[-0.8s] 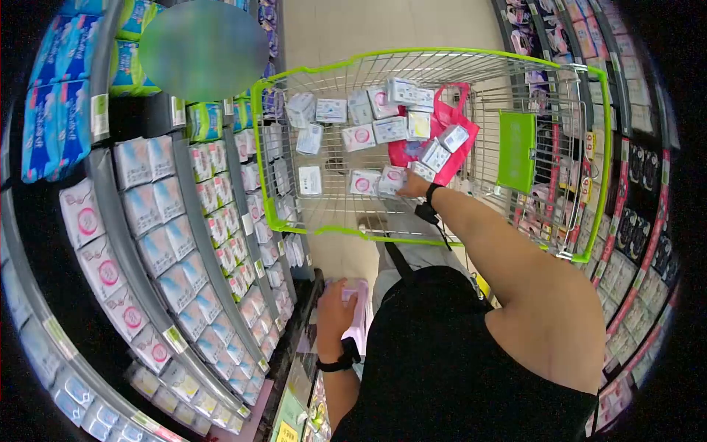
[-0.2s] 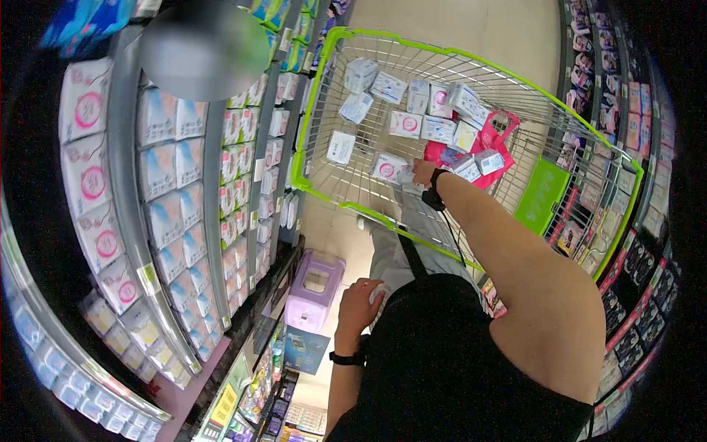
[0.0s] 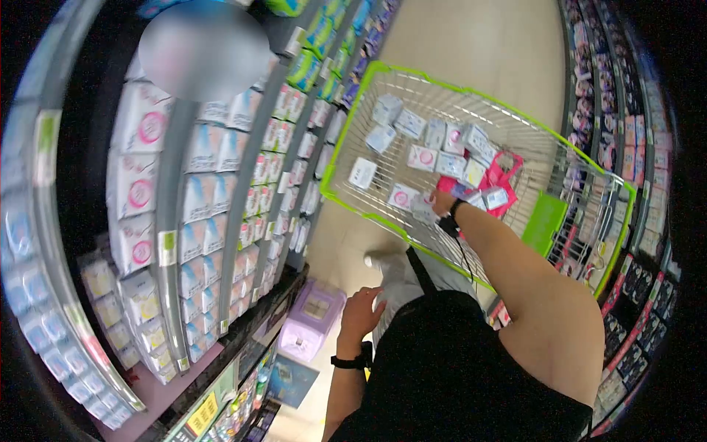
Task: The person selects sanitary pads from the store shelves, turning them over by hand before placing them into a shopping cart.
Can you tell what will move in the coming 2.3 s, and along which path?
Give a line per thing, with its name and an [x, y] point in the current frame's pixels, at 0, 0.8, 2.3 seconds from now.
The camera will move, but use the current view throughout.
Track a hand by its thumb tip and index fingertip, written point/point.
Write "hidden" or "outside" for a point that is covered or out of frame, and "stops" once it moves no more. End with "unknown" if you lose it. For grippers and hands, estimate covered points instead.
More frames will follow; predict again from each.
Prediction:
white sanitary pad pack with pink circle: [424, 207] [421, 210] [253, 361]
left hand: [385, 302]/[381, 290] [378, 318]/[374, 307] [262, 382]/[247, 358]
right hand: [432, 211]/[429, 198] [420, 226]/[415, 204] [299, 375]/[273, 366]

